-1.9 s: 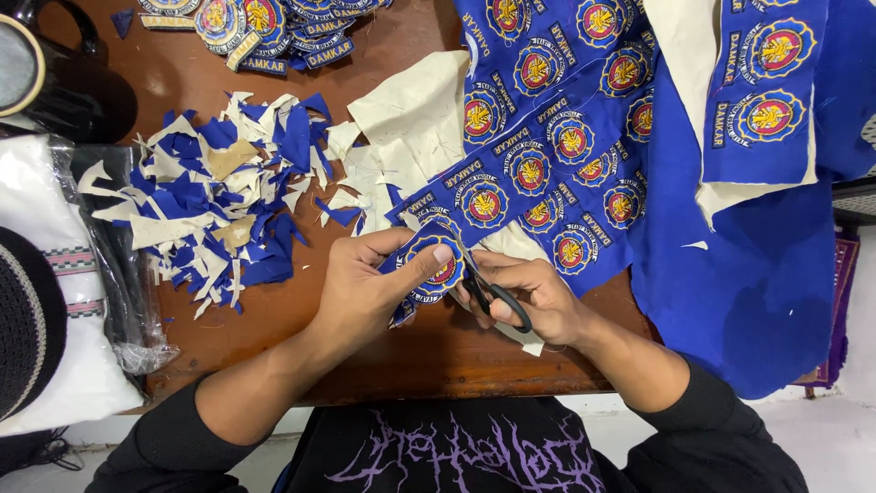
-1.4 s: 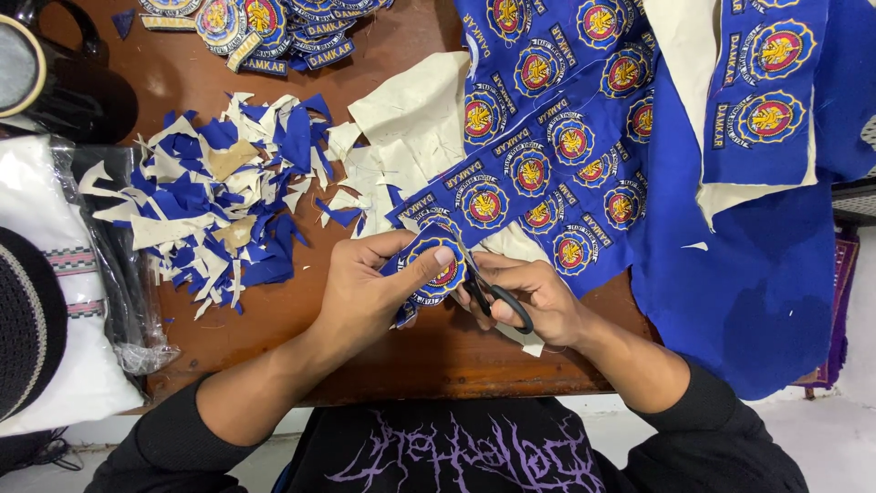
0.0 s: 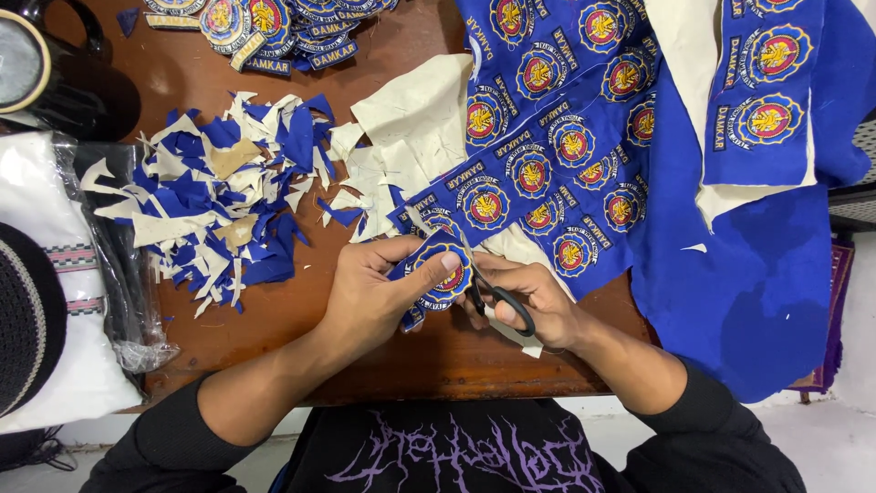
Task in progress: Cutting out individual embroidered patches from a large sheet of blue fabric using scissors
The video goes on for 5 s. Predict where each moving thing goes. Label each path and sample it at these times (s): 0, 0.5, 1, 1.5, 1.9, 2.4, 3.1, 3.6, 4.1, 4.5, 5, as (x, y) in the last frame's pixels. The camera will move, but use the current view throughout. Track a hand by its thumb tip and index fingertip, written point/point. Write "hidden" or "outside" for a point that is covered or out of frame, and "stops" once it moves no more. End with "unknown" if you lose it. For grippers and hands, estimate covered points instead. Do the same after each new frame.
black-handled scissors: (487, 290) (485, 290) (483, 292) (483, 291) (483, 291) (484, 292) (483, 293) (484, 293) (483, 290) (481, 286) (478, 268)
left hand: (447, 252)/(446, 264) (449, 252)/(448, 261) (445, 254)/(447, 262) (449, 252)/(448, 264) (454, 264)/(447, 280) (455, 266)/(446, 286) (455, 265)/(451, 283) (451, 263)/(442, 286) (452, 263)/(446, 287) (451, 263)/(447, 282) (449, 261)/(448, 278)
right hand: (499, 311)/(483, 326) (493, 313)/(476, 327) (489, 315)/(482, 330) (487, 313)/(481, 327) (487, 317)/(477, 322) (488, 317)/(487, 321) (490, 318)/(486, 328) (486, 317)/(493, 327) (484, 314)/(493, 322) (484, 314)/(484, 320) (481, 304)/(466, 307)

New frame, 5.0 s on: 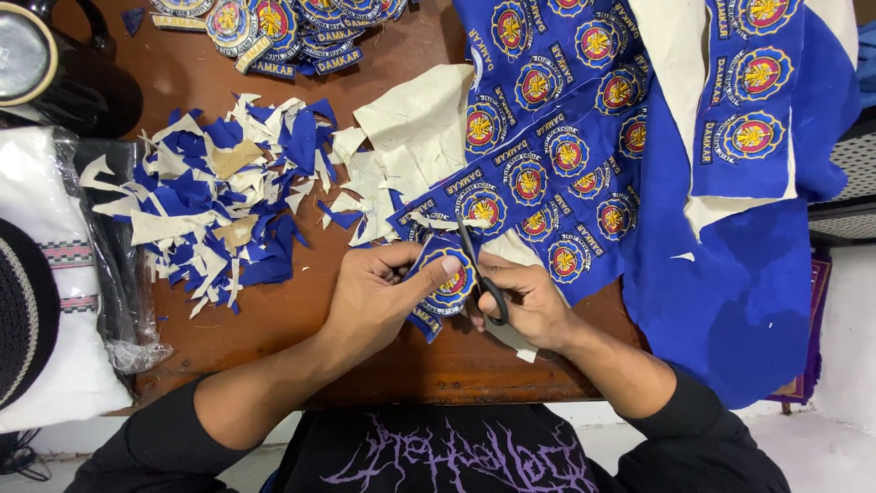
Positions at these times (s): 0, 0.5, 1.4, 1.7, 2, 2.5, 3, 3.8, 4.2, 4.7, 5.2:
black-handled scissors: (478, 270) (533, 232) (515, 253) (492, 263) (495, 257) (503, 250) (488, 260) (495, 267) (482, 288) stops
blue embroidered DAMKAR patch: (442, 278) (434, 260) (440, 249) (445, 262) (448, 260) (448, 231) (434, 230) (406, 206) (409, 210) (419, 222) (429, 233)
left hand: (451, 262)/(449, 279) (449, 253)/(447, 248) (457, 249)/(455, 235) (469, 268)/(443, 233) (470, 267)/(442, 215) (466, 261)/(460, 255) (460, 254)/(458, 277) (428, 224)/(421, 247) (431, 229)/(424, 250) (441, 243)/(432, 266) (454, 251)/(442, 274)
right hand: (481, 305)/(466, 308) (528, 247)/(502, 213) (502, 276)/(498, 237) (489, 289)/(478, 254) (490, 286)/(484, 245) (496, 275)/(495, 229) (481, 289)/(477, 240) (497, 296)/(470, 268) (475, 314)/(465, 277) (477, 311)/(469, 278) (475, 314)/(466, 284)

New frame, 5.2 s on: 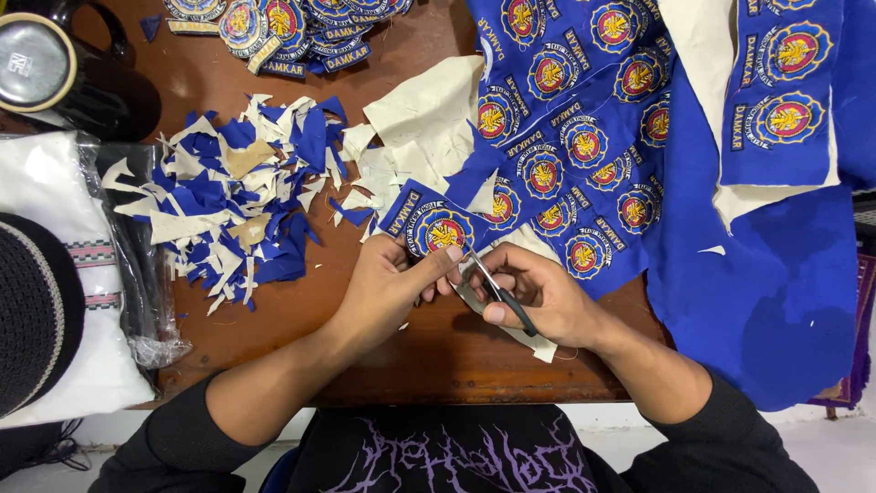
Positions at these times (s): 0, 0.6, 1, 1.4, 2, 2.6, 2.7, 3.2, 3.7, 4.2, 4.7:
left hand: (461, 247)/(449, 271) (470, 247)/(457, 281) (473, 245)/(460, 284) (478, 243)/(466, 279) (478, 248)/(465, 284) (482, 244)/(469, 285) (482, 244)/(470, 283) (471, 244)/(467, 279) (468, 244)/(460, 286) (469, 246)/(462, 286) (460, 248)/(453, 266)
right hand: (484, 311)/(475, 281) (492, 311)/(473, 289) (497, 309)/(473, 290) (497, 306)/(473, 287) (494, 306)/(468, 285) (496, 305)/(470, 286) (497, 304)/(470, 285) (495, 304)/(468, 291) (496, 302)/(469, 287) (491, 302)/(464, 285) (484, 310)/(462, 294)

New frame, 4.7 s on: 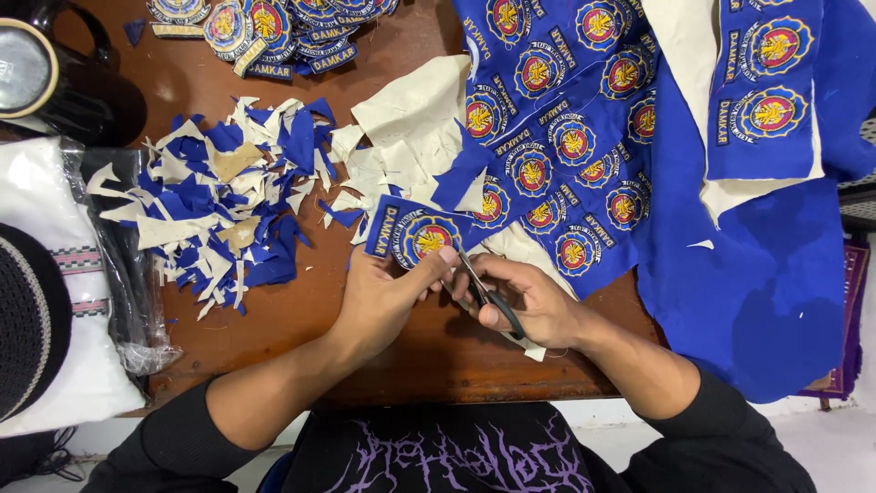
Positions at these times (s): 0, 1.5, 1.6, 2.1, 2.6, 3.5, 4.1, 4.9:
left hand: (450, 248)/(444, 265) (460, 251)/(447, 278) (460, 250)/(448, 277) (460, 252)/(448, 279) (459, 247)/(447, 277) (435, 247)/(433, 282) (455, 252)/(445, 273) (440, 249)/(433, 281)

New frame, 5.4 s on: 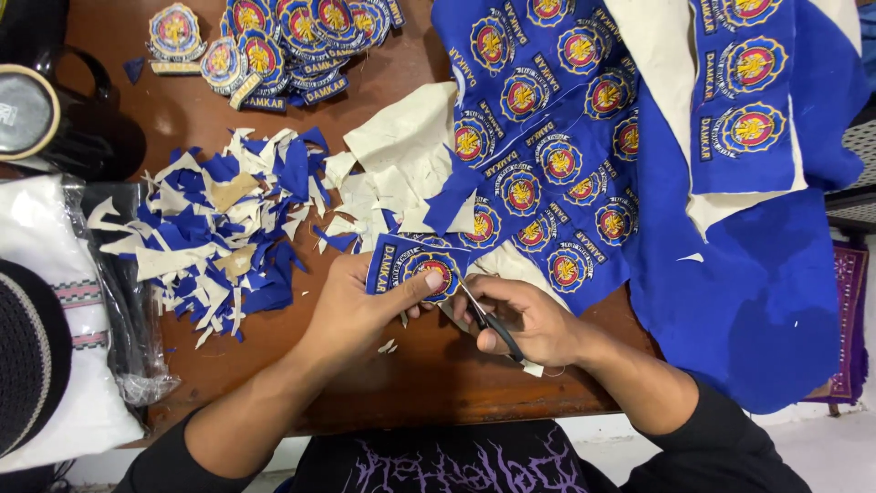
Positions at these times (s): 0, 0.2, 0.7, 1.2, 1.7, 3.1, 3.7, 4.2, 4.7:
black-handled scissors: (482, 315) (481, 311) (499, 278) (498, 283) (504, 268) (486, 268) (500, 223) (489, 229) (484, 245)
blue embroidered DAMKAR patch: (420, 270) (420, 267) (389, 245) (393, 247) (417, 265) (462, 320) (427, 215) (384, 195) (391, 194)
left hand: (436, 276)/(424, 293) (442, 273)/(430, 249) (397, 235)/(393, 241) (411, 246)/(402, 232) (431, 268)/(435, 258) (482, 326)/(491, 320) (436, 218)/(428, 190) (404, 191)/(398, 188) (416, 200)/(412, 206)
right hand: (471, 334)/(455, 315) (470, 335)/(455, 315) (484, 324)/(464, 281) (472, 318)/(468, 259) (477, 303)/(476, 249) (482, 293)/(476, 230) (500, 221)/(490, 171) (498, 255)/(482, 210) (483, 273)/(476, 229)

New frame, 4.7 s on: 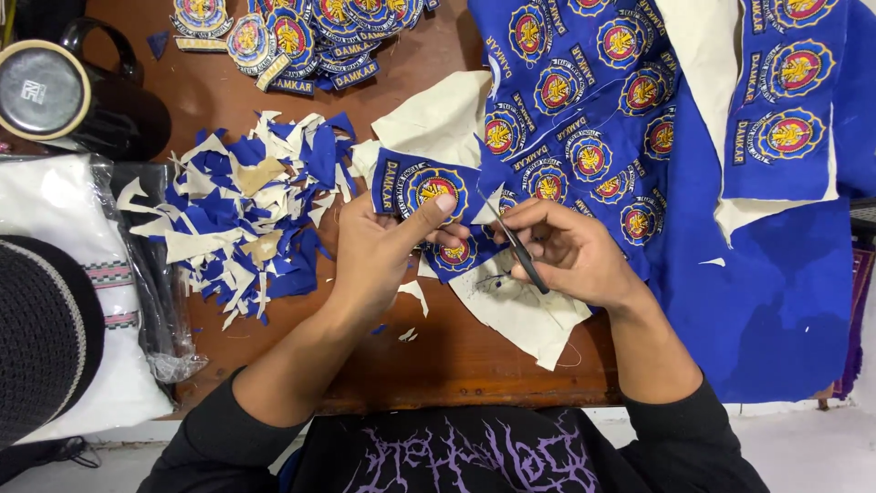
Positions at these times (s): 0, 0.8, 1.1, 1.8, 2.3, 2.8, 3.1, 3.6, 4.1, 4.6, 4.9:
black-handled scissors: (515, 245) (512, 253) (512, 253) (511, 256) (508, 256) (496, 261) (499, 268) (492, 266) (490, 265) (493, 268) (498, 271)
blue embroidered DAMKAR patch: (427, 192) (445, 211) (445, 216) (440, 200) (446, 205) (441, 217) (443, 217) (440, 229) stops
left hand: (452, 200)/(447, 204) (475, 219)/(461, 225) (474, 220)/(462, 230) (468, 212)/(462, 234) (476, 217)/(469, 242) (472, 223)/(463, 248) (473, 229)/(465, 263) (476, 231)/(466, 266) (477, 231)/(469, 265) (465, 224)/(460, 236) (466, 223)/(460, 242)
right hand: (513, 273)/(506, 228) (526, 285)/(509, 257) (524, 275)/(510, 248) (520, 280)/(503, 253) (522, 283)/(496, 254) (510, 288)/(488, 261) (514, 296)/(495, 269) (505, 298)/(488, 270) stops

